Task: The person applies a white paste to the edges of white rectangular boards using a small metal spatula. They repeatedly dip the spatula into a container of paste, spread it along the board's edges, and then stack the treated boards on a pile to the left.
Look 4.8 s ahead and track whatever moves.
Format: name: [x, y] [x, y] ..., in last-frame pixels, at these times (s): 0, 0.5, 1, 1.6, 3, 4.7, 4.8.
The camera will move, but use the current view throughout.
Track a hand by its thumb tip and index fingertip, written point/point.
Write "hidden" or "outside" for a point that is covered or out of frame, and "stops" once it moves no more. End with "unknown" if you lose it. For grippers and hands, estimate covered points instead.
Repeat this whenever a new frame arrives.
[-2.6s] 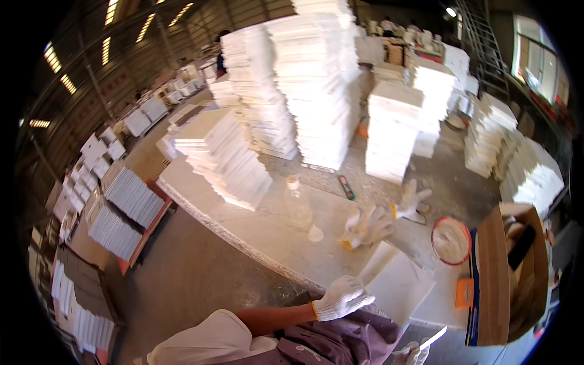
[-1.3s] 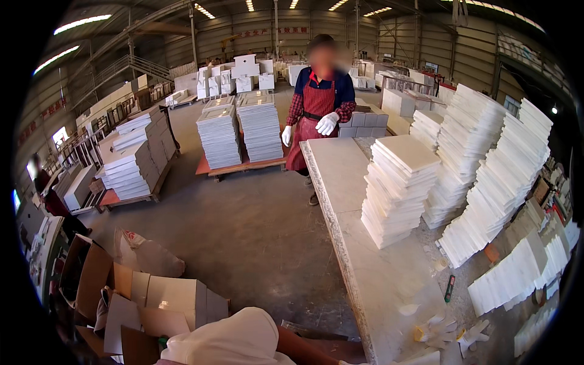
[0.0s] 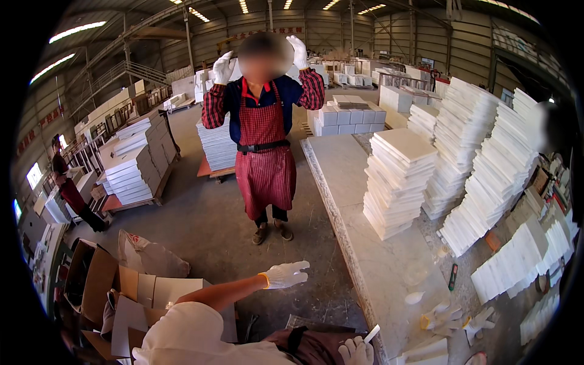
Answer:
flat metal spatula blade: [371, 334] [385, 326] [383, 324] [387, 327] [391, 328] hidden hidden
left hand: [306, 277]/[306, 265] [305, 298]/[309, 288] [301, 311]/[305, 303] [302, 317]/[303, 311] [294, 318]/[298, 317] [369, 340]/[367, 342] [370, 339]/[366, 340]
right hand: [362, 340]/[359, 336] [368, 335]/[368, 328] [369, 332]/[368, 324] [359, 328]/[373, 323] [360, 330]/[367, 327] [363, 346]/[359, 348] [362, 345]/[360, 348]

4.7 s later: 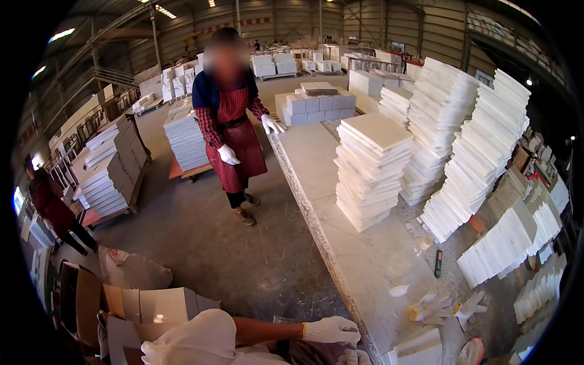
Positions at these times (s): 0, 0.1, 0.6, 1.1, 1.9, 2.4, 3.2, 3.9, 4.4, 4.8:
flat metal spatula blade: hidden hidden [356, 328] [351, 336] [340, 356] [343, 357] outside [408, 364] [401, 362] [395, 355]
left hand: [357, 338]/[355, 340] [358, 337]/[354, 338] [358, 321]/[355, 323] [353, 329]/[349, 329] [348, 348]/[344, 345] [347, 354]/[339, 350] [366, 364]/[361, 364] outside/[381, 364] outside/[376, 360] [377, 358]/[377, 359]
right hand: [352, 345]/[348, 348] [350, 345]/[348, 347] [353, 352]/[350, 349] [359, 356]/[354, 356] outside/[356, 355] [332, 364]/[328, 360] outside outside/[392, 361] [390, 363]/[390, 357] outside

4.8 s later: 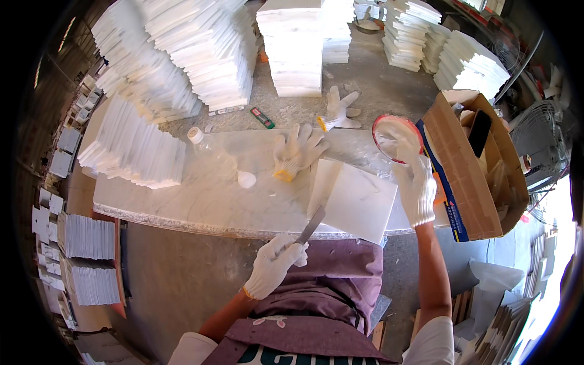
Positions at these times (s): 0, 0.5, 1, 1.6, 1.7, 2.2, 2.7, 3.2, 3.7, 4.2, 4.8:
flat metal spatula blade: [312, 225] [319, 227] [326, 225] [269, 217] [266, 219] [255, 223] [263, 226] [259, 232] [261, 231] stops
flat metal scraper blade: hidden hidden [399, 124] [260, 224] [258, 230] [273, 217] [256, 226] [262, 219] [264, 217] [255, 230] [262, 224]
left hand: [300, 247]/[304, 245] [308, 246]/[313, 247] [313, 243]/[316, 248] [266, 237]/[273, 240] [261, 239]/[268, 238] [248, 237]/[253, 237] [252, 240]/[256, 241] stops
right hand: [395, 171]/[401, 156] [389, 139]/[391, 133] [416, 122]/[416, 116] [270, 236]/[274, 225] [261, 245]/[262, 231] [279, 235]/[280, 220] [267, 244]/[264, 226] [270, 237]/[266, 223] [274, 235]/[268, 221] [270, 244]/[266, 227] [272, 242]/[270, 225]

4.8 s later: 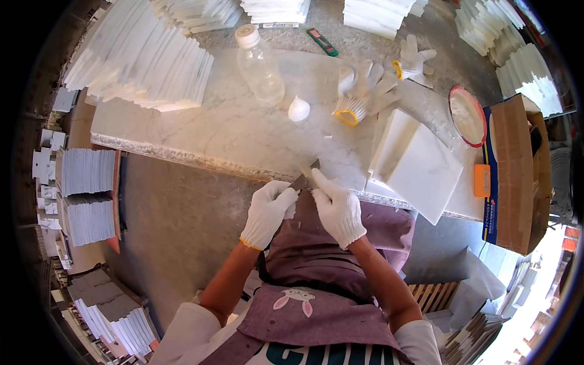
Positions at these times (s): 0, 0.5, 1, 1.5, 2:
flat metal scraper blade: [305, 171] [289, 184] [307, 166] [297, 177] [290, 179]
right hand: [314, 196]/[314, 173] [309, 201]/[306, 180] [321, 190]/[317, 171] [311, 198]/[307, 178] [306, 204]/[303, 183]

